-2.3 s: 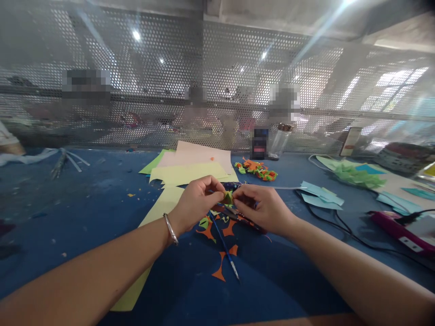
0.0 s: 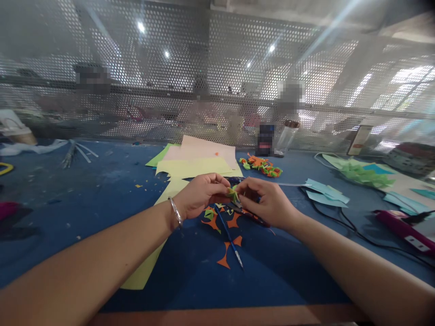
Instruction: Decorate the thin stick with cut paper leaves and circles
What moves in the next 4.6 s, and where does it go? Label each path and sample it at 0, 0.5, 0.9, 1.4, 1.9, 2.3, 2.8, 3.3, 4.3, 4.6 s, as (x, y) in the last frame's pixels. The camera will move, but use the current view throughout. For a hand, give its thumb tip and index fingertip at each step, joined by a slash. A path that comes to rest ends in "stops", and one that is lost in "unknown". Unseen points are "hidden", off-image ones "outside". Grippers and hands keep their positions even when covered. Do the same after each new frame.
small green paper leaf ornament on thin stick: (233, 193) (230, 202) (229, 206) (229, 205) (234, 194) (234, 193) (227, 183) (222, 179) (229, 181) (230, 182)
blue hot glue gun: (235, 180) (235, 180) (235, 180) (235, 180) (235, 180) (235, 180) (235, 180) (248, 183) (288, 140) (284, 142)
left hand: (233, 191)/(228, 186) (229, 198)/(228, 193) (229, 204)/(232, 198) (230, 205)/(232, 196) (231, 189)/(229, 187) (233, 191)/(231, 190) (225, 184)/(222, 183) (219, 178)/(215, 178) (228, 178)/(221, 181) (230, 179)/(222, 182)
right hand: (239, 198)/(236, 198) (237, 206)/(232, 203) (237, 209)/(230, 206) (237, 210)/(231, 208) (240, 197)/(237, 194) (240, 199)/(237, 198) (249, 186)/(247, 187) (253, 191)/(261, 191) (288, 147)/(283, 156) (280, 154)/(281, 163)

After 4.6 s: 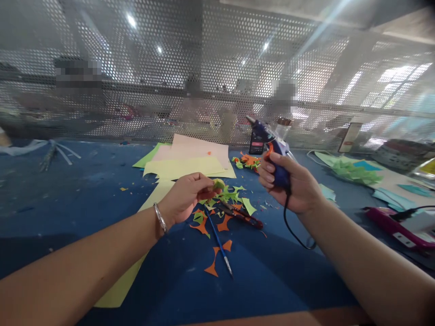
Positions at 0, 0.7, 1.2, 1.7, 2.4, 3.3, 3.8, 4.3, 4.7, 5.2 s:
small green paper leaf ornament on thin stick: (218, 186) (228, 188) (229, 189) (229, 188) (228, 187) (206, 169) stops
blue hot glue gun: (269, 145) (245, 164) (251, 162) (249, 162) (248, 164) (250, 165) stops
left hand: (218, 182)/(209, 186) (228, 185)/(219, 188) (228, 184)/(222, 190) (228, 183)/(223, 188) (228, 183)/(223, 189) (206, 167)/(205, 169) stops
right hand: (269, 155)/(271, 164) (239, 185)/(242, 188) (240, 184)/(239, 187) (239, 184)/(240, 190) (236, 189)/(235, 190) (245, 183)/(250, 195) (247, 186)/(256, 199) (247, 185)/(256, 197) (248, 185)/(257, 196) (249, 186)/(259, 194)

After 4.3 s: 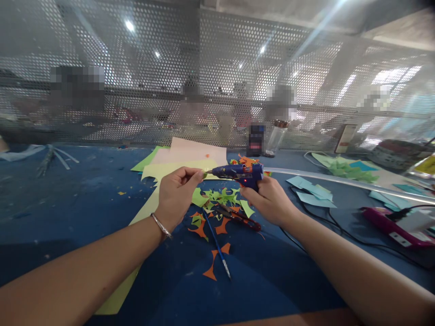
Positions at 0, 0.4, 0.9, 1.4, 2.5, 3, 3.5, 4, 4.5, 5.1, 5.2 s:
small green paper leaf ornament on thin stick: (205, 173) (205, 173) (205, 173) (205, 173) (205, 173) (205, 174) (205, 174) (209, 180) (219, 187) (227, 190) (228, 192)
blue hot glue gun: (242, 173) (242, 173) (242, 173) (242, 173) (242, 173) (242, 174) (244, 173) (251, 166) (248, 186) (232, 182) (232, 182)
left hand: (204, 172)/(205, 172) (204, 172)/(204, 173) (204, 173)/(204, 173) (204, 173)/(204, 173) (204, 172)/(204, 173) (204, 172)/(205, 173) (205, 173)/(205, 174) (209, 174)/(206, 177) (218, 183)/(216, 186) (227, 196)/(224, 198) (225, 199)/(225, 203)
right hand: (243, 188)/(252, 200) (245, 188)/(253, 199) (246, 189)/(255, 197) (245, 189)/(255, 197) (246, 189)/(256, 196) (246, 188)/(256, 194) (247, 188)/(257, 196) (244, 178)/(248, 190) (243, 179)/(254, 190) (232, 194)/(237, 201) (232, 196)/(237, 203)

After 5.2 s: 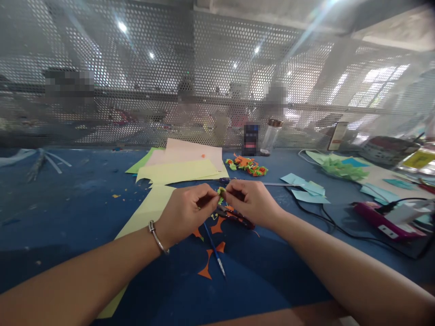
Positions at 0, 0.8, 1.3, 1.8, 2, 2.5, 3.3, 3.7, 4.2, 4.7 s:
left hand: (219, 199)/(218, 202) (219, 191)/(220, 197) (216, 193)/(214, 193) (211, 194)/(209, 192) (211, 196)/(209, 194) (211, 196)/(208, 194) (211, 198)/(210, 196) (212, 198)/(211, 196) (216, 198)/(211, 199) (219, 199)/(213, 200)
right hand: (226, 196)/(230, 203) (227, 195)/(232, 202) (223, 199)/(226, 200) (225, 196)/(224, 197) (224, 196)/(223, 198) (223, 197)/(224, 200) (226, 197)/(224, 200) (226, 200)/(221, 199) stops

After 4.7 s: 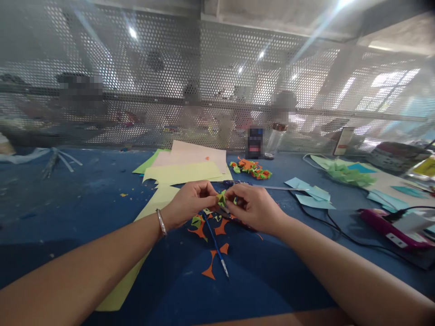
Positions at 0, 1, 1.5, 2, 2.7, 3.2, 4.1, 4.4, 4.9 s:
small green paper leaf ornament on thin stick: (222, 199) (219, 208) (217, 215) (216, 220) stops
left hand: (224, 200)/(218, 201) (218, 208)/(215, 205) (216, 210)/(216, 207) (213, 218)/(216, 212) (209, 227)/(215, 212) (215, 223)/(216, 211) (215, 224)/(217, 217) stops
right hand: (229, 203)/(226, 204) (227, 213)/(216, 207) (227, 219)/(218, 215) (227, 223)/(217, 221) (226, 225)/(216, 223) (229, 220)/(220, 221) (228, 222)/(222, 223) (229, 224)/(225, 226) (227, 225)/(224, 228)

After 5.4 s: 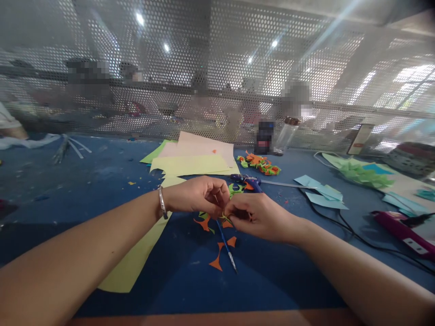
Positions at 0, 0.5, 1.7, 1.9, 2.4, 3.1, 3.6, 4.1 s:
small green paper leaf ornament on thin stick: (224, 216) (224, 217) (233, 195) (235, 190) stops
left hand: (227, 218)/(227, 206) (224, 221)/(227, 207) (229, 179)/(225, 177) (231, 189)/(228, 186) (230, 192)/(232, 191) (230, 190)/(233, 190) (229, 188)/(232, 188) (238, 200)/(231, 188)
right hand: (235, 219)/(230, 222) (233, 220)/(225, 218) (240, 200)/(236, 196) (241, 194)/(238, 190) stops

